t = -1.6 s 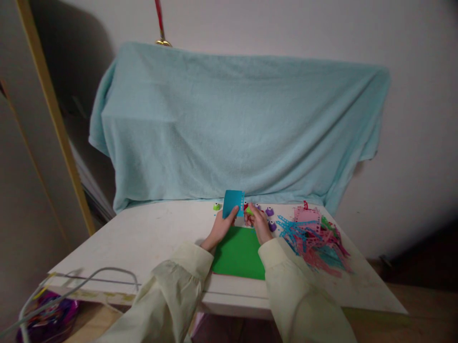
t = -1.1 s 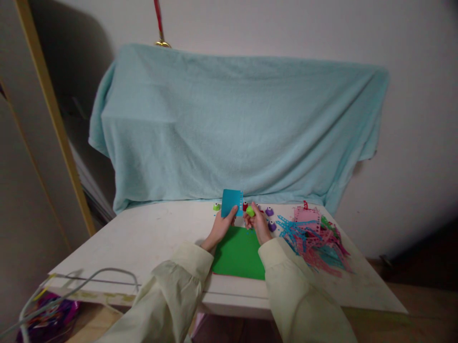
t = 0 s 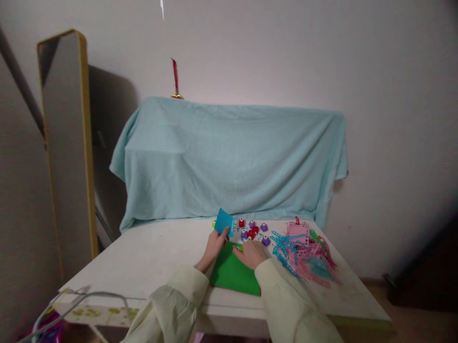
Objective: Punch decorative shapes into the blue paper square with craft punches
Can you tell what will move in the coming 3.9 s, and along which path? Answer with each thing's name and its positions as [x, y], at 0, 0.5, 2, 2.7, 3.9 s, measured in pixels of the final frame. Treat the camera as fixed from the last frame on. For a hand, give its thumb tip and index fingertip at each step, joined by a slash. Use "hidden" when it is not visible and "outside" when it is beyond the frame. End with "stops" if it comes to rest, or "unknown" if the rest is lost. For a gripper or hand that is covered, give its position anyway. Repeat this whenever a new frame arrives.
blue paper square: [225, 223] [226, 243] stops
left hand: [228, 228]/[227, 242] [230, 250]/[229, 265] stops
right hand: [234, 246]/[244, 251] [242, 250]/[251, 258] stops

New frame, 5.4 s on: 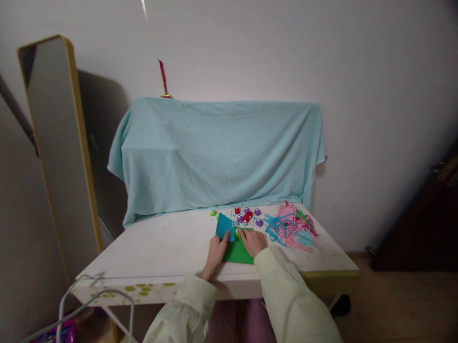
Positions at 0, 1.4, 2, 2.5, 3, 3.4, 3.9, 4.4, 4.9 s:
green craft punch: [238, 234] [237, 235] [238, 234] [238, 233] [238, 233] [238, 233] [239, 233] [238, 233] [245, 226]
right hand: [240, 231]/[245, 236] [241, 231]/[245, 236] [241, 231]/[244, 231] [239, 235]/[240, 229] [239, 236]/[240, 230] [240, 236]/[239, 229] [240, 236]/[239, 231] [239, 236]/[239, 230] [244, 229]/[245, 222]

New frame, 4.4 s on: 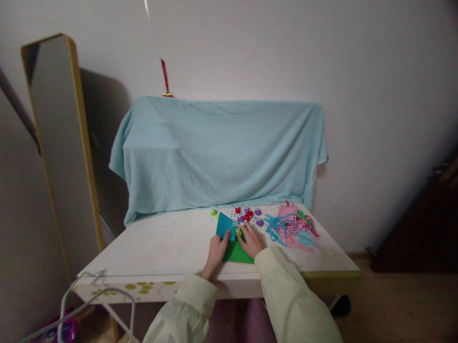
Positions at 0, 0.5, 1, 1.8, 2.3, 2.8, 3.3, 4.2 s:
green craft punch: [239, 232] [245, 225] stops

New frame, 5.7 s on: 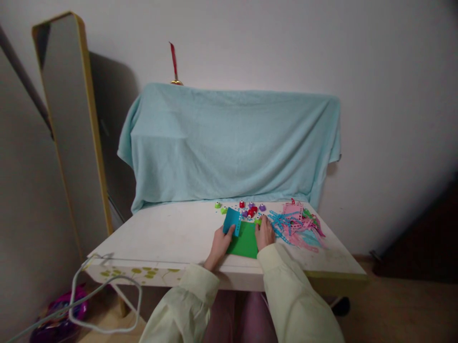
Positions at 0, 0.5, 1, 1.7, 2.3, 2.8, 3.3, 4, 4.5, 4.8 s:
blue paper square: [232, 221] [232, 222] [230, 209] [229, 195] [230, 197] [231, 198] [232, 197] stops
left hand: [234, 227]/[233, 237] [234, 226]/[233, 236] [233, 214]/[232, 225] [231, 200]/[230, 211] [231, 201]/[231, 210] [232, 202]/[233, 211] [234, 202]/[233, 212] [235, 203]/[235, 213] stops
right hand: [260, 225]/[260, 220] [260, 223]/[261, 219] [271, 207]/[272, 204] [268, 203]/[266, 201] [267, 203]/[264, 204] [255, 208]/[255, 204] [247, 212]/[242, 204] [244, 210]/[246, 205] stops

